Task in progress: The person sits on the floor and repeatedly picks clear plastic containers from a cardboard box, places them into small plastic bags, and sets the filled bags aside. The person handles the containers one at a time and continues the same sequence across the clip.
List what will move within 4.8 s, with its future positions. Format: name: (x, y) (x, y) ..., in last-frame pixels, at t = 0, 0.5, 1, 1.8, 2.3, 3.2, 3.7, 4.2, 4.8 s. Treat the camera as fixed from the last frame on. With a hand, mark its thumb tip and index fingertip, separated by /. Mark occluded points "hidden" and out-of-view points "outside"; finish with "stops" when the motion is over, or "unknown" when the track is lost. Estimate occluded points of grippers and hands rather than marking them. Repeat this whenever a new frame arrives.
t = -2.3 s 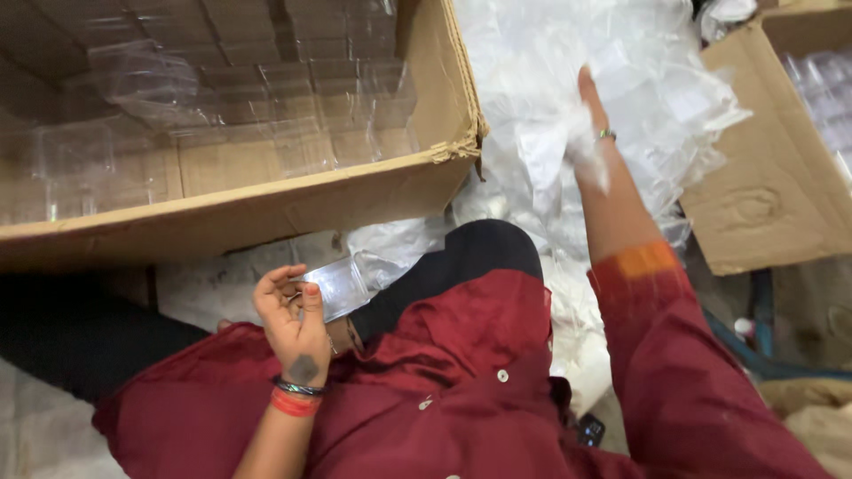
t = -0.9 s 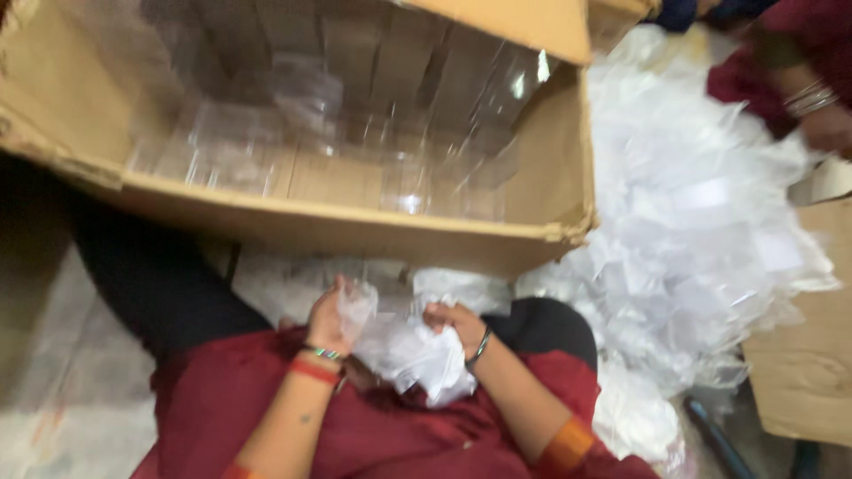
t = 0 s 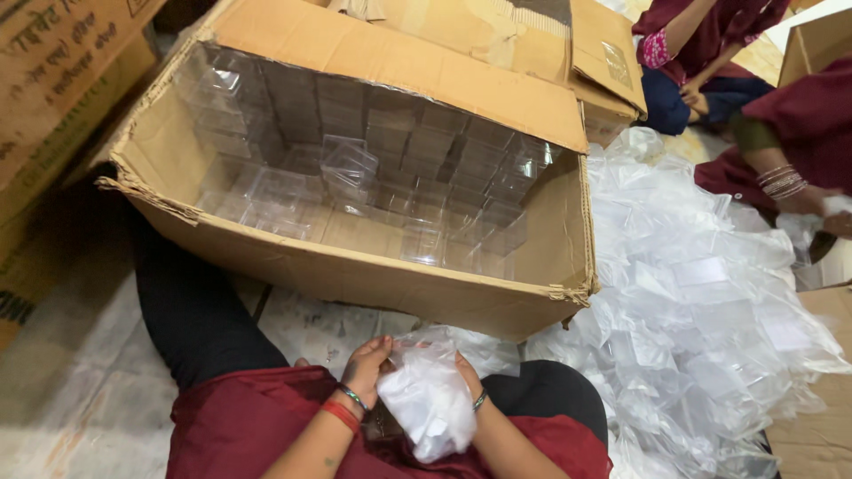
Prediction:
bunch of thin plastic bags: (430, 406) (433, 404) (432, 411) outside (652, 264) (412, 401) (407, 396) (410, 440) (418, 419)
clear plastic container: (390, 365) (402, 369) (399, 370) (403, 426) hidden hidden hidden hidden hidden
small plastic bag: (419, 362) (412, 366) (401, 375) (405, 435) hidden hidden hidden hidden hidden
small plastic bag: hidden hidden hidden hidden hidden (402, 364) (403, 363) (375, 379) (395, 373)
left hand: (391, 333)/(400, 338) (383, 343)/(381, 336) (377, 337)/(382, 325) (379, 351)/(381, 347) (371, 334)/(357, 318) (394, 344)/(390, 341) (394, 339)/(391, 335) (348, 329)/(354, 334) (378, 345)/(375, 332)
right hand: (422, 383)/(411, 365) (424, 362)/(422, 343) (418, 359)/(416, 336) (438, 412)/(429, 422) (696, 211)/(663, 218) (410, 344)/(410, 347) (411, 341)/(410, 344) (405, 368)/(400, 370) (417, 349)/(410, 333)

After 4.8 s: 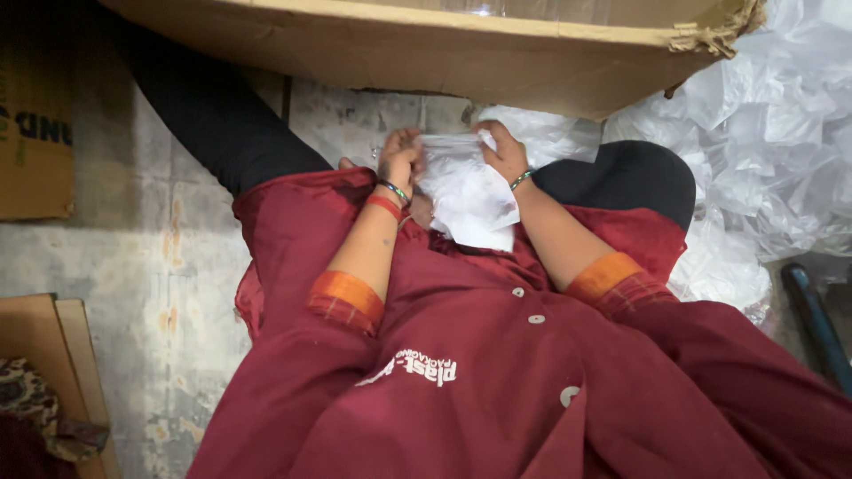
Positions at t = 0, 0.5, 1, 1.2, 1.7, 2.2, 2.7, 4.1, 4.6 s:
bunch of thin plastic bags: (475, 206) (469, 190) (481, 234) (492, 219) (473, 217) (481, 231) (472, 233) (490, 209) (491, 222)
clear plastic container: hidden (439, 168) (789, 31) hidden hidden hidden hidden hidden hidden
small plastic bag: (449, 162) (445, 168) (785, 12) hidden hidden hidden hidden hidden hidden
stack of clear plastic containers: outside outside outside outside outside (463, 11) outside (425, 167) (431, 178)
left hand: (427, 134)/(422, 119) (412, 128)/(408, 122) outside outside outside (469, 20)/outside outside/(454, 11) (414, 170)/(409, 147) (433, 175)/(403, 153)
right hand: (471, 136)/(462, 117) (472, 141)/(467, 131) (457, 178)/(462, 160) (470, 159)/(464, 127) (471, 152)/(466, 148) (445, 187)/(434, 188) (440, 182)/(428, 180) (468, 165)/(465, 161) (468, 176)/(468, 177)

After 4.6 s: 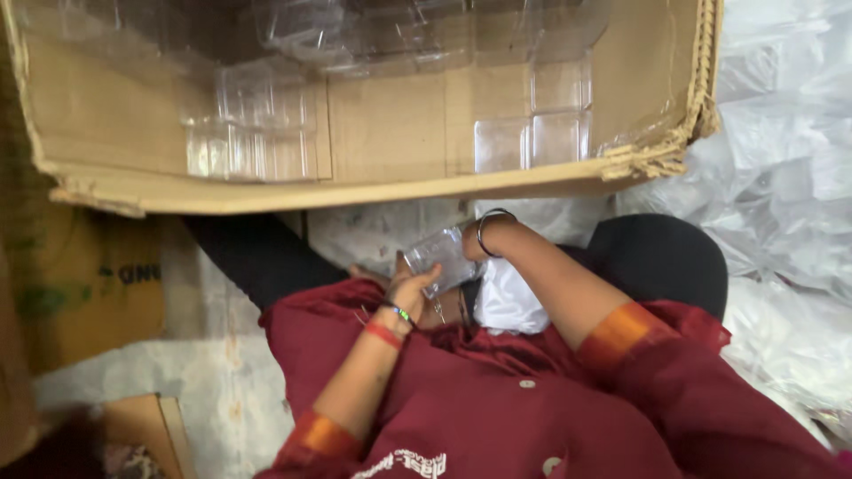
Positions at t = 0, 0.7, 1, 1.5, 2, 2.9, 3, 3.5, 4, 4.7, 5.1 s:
bunch of thin plastic bags: (509, 295) (509, 327) (499, 335) (493, 343) (495, 328) (498, 305) (495, 308) (485, 319) (480, 326) (475, 330) (508, 300)
stack of clear plastic containers: (439, 259) (451, 246) stops
stack of clear plastic containers: (502, 144) (500, 138) (511, 120) (557, 143) (475, 239) (427, 259) stops
stack of clear plastic containers: (559, 82) (559, 82) (559, 82) (559, 82) (559, 82) (559, 82) (559, 82) (543, 136) (545, 25) (554, 14) (430, 252)
left hand: (436, 260)/(410, 239) (491, 159)/(485, 120) (494, 122)/(483, 102) (558, 148)/(524, 132) (374, 229)/(439, 142) (456, 127)/(446, 78) (508, 77)/(502, 74) (539, 119)/(505, 132) (531, 14)/(512, 33) outside/(539, 5) (355, 264)/(404, 168)
right hand: (477, 252)/(481, 250) (465, 259)/(456, 247) (451, 263)/(441, 255) (440, 263)/(436, 248) (455, 233)/(451, 230) (471, 242)/(469, 235) (460, 233)/(455, 213) (443, 244)/(438, 226) (450, 254)/(444, 247) (438, 257)/(432, 248) (462, 245)/(457, 230)

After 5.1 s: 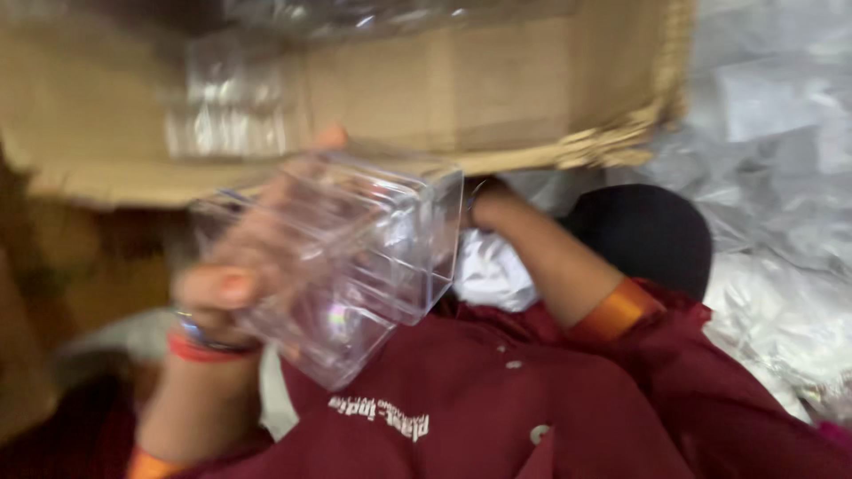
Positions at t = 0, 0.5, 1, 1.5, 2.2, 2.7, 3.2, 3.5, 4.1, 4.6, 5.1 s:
bunch of thin plastic bags: (493, 270) (518, 248) (511, 260) (511, 267) (506, 273) (503, 276) (503, 278) (509, 253) (490, 289) (507, 301) (479, 377)
stack of clear plastic containers: (346, 253) (397, 243) (366, 262) (366, 262) (366, 262) (366, 262) (366, 262) (366, 262) (340, 282) (340, 307) (286, 448)
clear plastic container: outside outside outside (347, 22) (444, 73) (516, 55) (467, 85) (214, 222) (260, 295) (298, 300) (248, 432)
left hand: (274, 265)/(341, 156) (380, 231)/(358, 194) outside unknown
right hand: (445, 216)/(442, 200) (489, 200)/(497, 196) (480, 201)/(486, 200) (478, 200)/(477, 190) (472, 206)/(468, 194) (465, 202)/(466, 193) (465, 206)/(458, 186) (480, 204)/(486, 198) (478, 193)/(477, 204) (489, 210)/(492, 204) (491, 331)/(496, 282)

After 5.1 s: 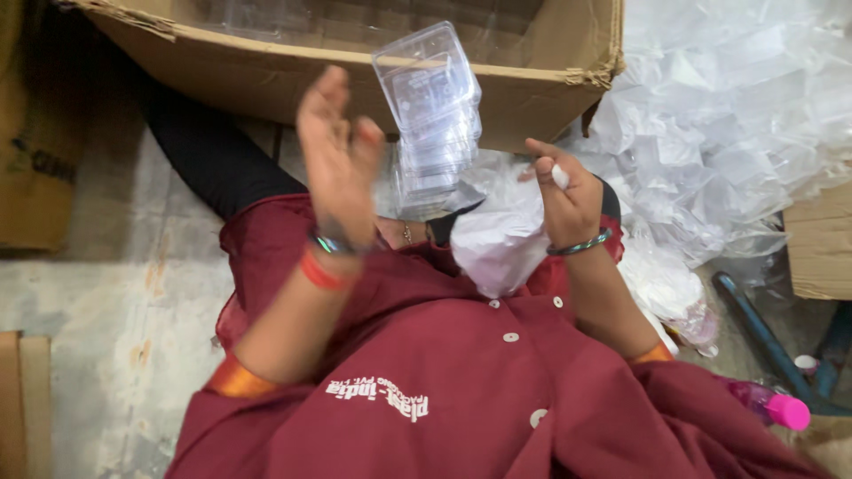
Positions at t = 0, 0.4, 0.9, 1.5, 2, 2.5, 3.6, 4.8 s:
bunch of thin plastic bags: (503, 237) (493, 271) (483, 272) (487, 137) (519, 267) (546, 329) (517, 258) (495, 196)
clear plastic container: (423, 73) (423, 73) (423, 73) (423, 73) (423, 73) (423, 73) (423, 73) (435, 127)
small plastic bag: hidden (492, 241) (478, 231) (421, 97) (512, 152) (499, 290) (524, 223) (440, 125)
left hand: (380, 130)/(344, 80) (484, 227)/(472, 202) (454, 194)/(455, 198) (376, 73)/(360, 56) (451, 140)/(449, 76) (502, 217)/(512, 210) (502, 199)/(492, 192) (387, 103)/(382, 86)
right hand: (534, 165)/(527, 149) (556, 227)/(509, 208) (532, 214)/(513, 221) (462, 21)/outside (585, 172)/(588, 154) (536, 299)/(508, 262) (574, 189)/(527, 171) (468, 80)/(472, 60)

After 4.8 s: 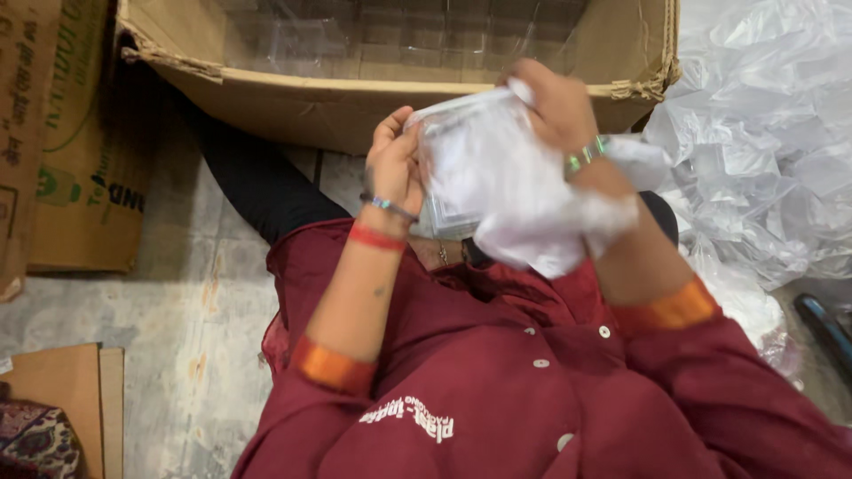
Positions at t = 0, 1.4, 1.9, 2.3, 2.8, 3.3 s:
bunch of thin plastic bags: (532, 220) (688, 220) (562, 299) (541, 313) (531, 290) (518, 285)
left hand: (419, 126)/(414, 110) (493, 218)/(466, 182) (536, 268)/(527, 220) (504, 233)/(505, 221) (493, 233)/(489, 214) (486, 216)/(488, 222)
right hand: (502, 100)/(506, 79) (757, 151)/(782, 144) (606, 237)/(583, 195) (539, 239)/(532, 235) (525, 221)/(515, 214) (565, 211)/(543, 228)

